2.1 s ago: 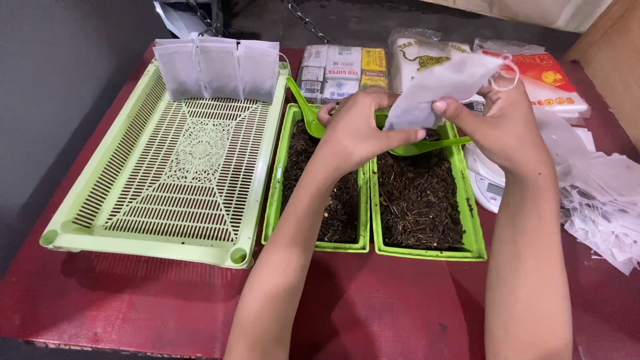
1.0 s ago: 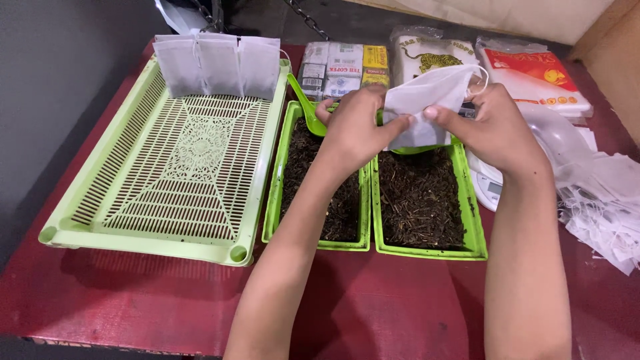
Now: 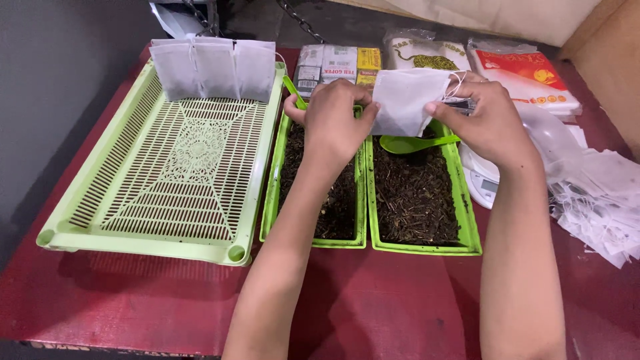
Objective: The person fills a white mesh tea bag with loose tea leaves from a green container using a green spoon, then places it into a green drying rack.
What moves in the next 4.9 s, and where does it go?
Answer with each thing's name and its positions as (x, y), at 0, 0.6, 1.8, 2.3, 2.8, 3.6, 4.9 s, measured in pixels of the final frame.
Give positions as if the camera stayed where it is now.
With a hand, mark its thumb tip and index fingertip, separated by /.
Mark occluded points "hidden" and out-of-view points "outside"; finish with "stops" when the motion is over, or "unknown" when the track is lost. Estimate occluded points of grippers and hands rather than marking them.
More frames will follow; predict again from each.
white mesh tea bag: (406, 101) (408, 97) (509, 89) (547, 100) (540, 105) (534, 107) (524, 110)
left hand: (377, 106)/(375, 111) (379, 99)/(377, 105) (477, 87)/(475, 100) (520, 94)/(517, 104) (515, 95)/(513, 100) (511, 97)/(504, 95) (496, 85)/(479, 84)
right hand: (425, 105)/(438, 115) (431, 96)/(447, 109) (534, 94)/(538, 104) (574, 106)/(594, 128) (569, 116)/(570, 117) (560, 113)/(562, 110) (579, 123)/(571, 118)

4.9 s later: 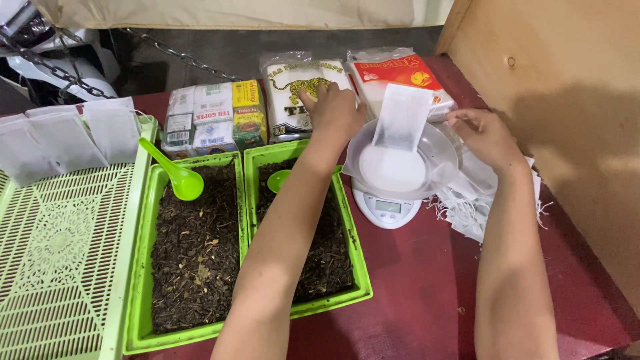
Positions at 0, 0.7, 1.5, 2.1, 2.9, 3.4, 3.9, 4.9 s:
white mesh tea bag: (402, 119) (408, 118) (393, 118) (305, 120) (163, 129) (58, 151) (28, 168) (25, 166)
left hand: (363, 105)/(351, 104) (383, 116)/(383, 112) (367, 119)/(367, 121) (260, 123)/(266, 127) (109, 141)/(111, 145) outside outside outside
right hand: (449, 125)/(443, 119) (430, 125)/(429, 120) (413, 122)/(425, 124) (324, 119)/(335, 123) (165, 132)/(178, 131) (64, 150)/(70, 152) (32, 167)/(40, 169) (27, 162)/(21, 158)

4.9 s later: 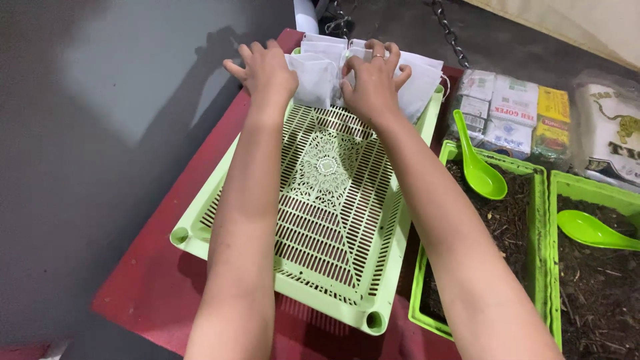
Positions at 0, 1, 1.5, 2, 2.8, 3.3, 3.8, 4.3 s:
white mesh tea bag: (311, 81) (321, 72) (312, 78) stops
left hand: (278, 76)/(273, 53) (313, 75)/(325, 83) (442, 112)/(439, 123) (562, 182)/(556, 197) outside outside outside outside
right hand: (347, 83)/(345, 79) (374, 81)/(367, 85) (477, 129)/(468, 131) (616, 209)/(598, 201) outside outside outside outside

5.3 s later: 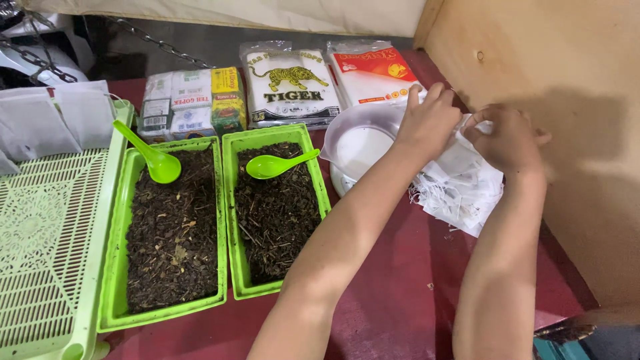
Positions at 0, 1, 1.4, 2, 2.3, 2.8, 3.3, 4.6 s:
white mesh tea bag: (460, 143) (329, 130) (255, 143) (222, 174) (213, 173) (204, 175) (214, 175) (216, 168)
left hand: (450, 132)/(450, 124) (315, 119)/(313, 114) (239, 141)/(238, 139) (208, 158)/(206, 157) (191, 154)/(198, 156) (175, 156)/(181, 162) (197, 167)/(172, 140) (203, 162)/(203, 151)
right hand: (469, 131)/(465, 135) (335, 117)/(337, 118) (260, 134)/(257, 138) (236, 158)/(227, 148) (227, 160)/(227, 148) (220, 151)/(224, 144) (209, 155)/(227, 153) (222, 143)/(224, 138)

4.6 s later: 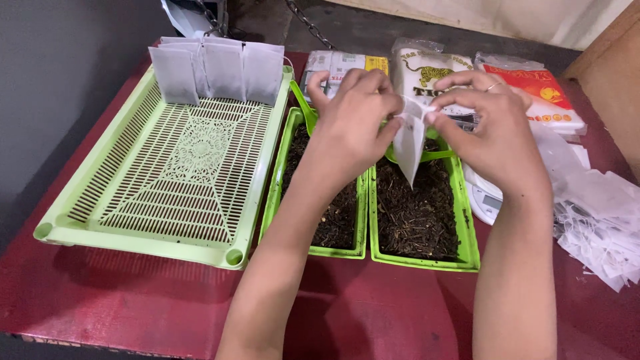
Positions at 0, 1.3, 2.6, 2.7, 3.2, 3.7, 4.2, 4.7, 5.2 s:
white mesh tea bag: (409, 138) (404, 139) (410, 136) (410, 134) (396, 124) (399, 131) (413, 140) (416, 131) (411, 129)
left hand: (401, 129)/(399, 121) (414, 119)/(410, 120) (437, 164)/(428, 126) (422, 158)/(417, 122) (389, 143)/(388, 128) (398, 157)/(383, 140) (405, 161)/(402, 146) (395, 160)/(388, 150) (372, 148)/(372, 147)
right hand: (429, 116)/(429, 113) (426, 118)/(427, 98) (436, 115)/(436, 104) (435, 117)/(434, 107) (459, 159)/(465, 140) (449, 155)/(461, 147) (431, 161)/(427, 139) (452, 134)/(445, 107) (463, 160)/(469, 153)

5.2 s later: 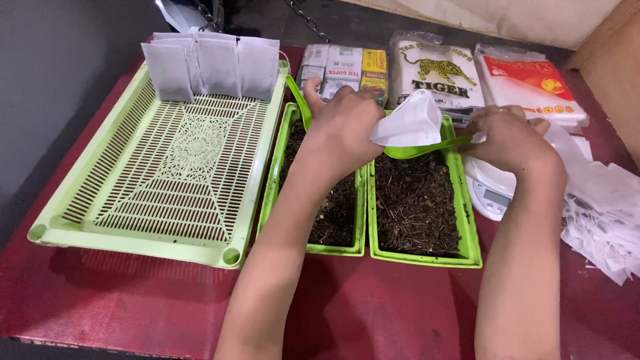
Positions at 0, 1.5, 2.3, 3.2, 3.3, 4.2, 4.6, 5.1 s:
white mesh tea bag: (409, 123) (409, 132) (387, 152) (400, 136) (400, 131) (398, 104) (396, 102) (402, 98)
green plastic spoon: (426, 149) (446, 130) (478, 117) (458, 97) (459, 95) (511, 42) (438, 129) (423, 147)
left hand: (369, 143)/(370, 142) (370, 144)/(367, 153) (346, 157)/(347, 170) (395, 174)/(365, 165) (396, 169)/(365, 162) (393, 135)/(363, 139) (388, 133)/(360, 139) (401, 132)/(371, 133)
right hand: (463, 153)/(469, 147) (461, 119)/(461, 116) (539, 79)/(529, 81) (511, 68)/(500, 68) (515, 68)/(506, 68) (596, 45)/(581, 41) (465, 108)/(475, 112) (444, 117)/(450, 97)

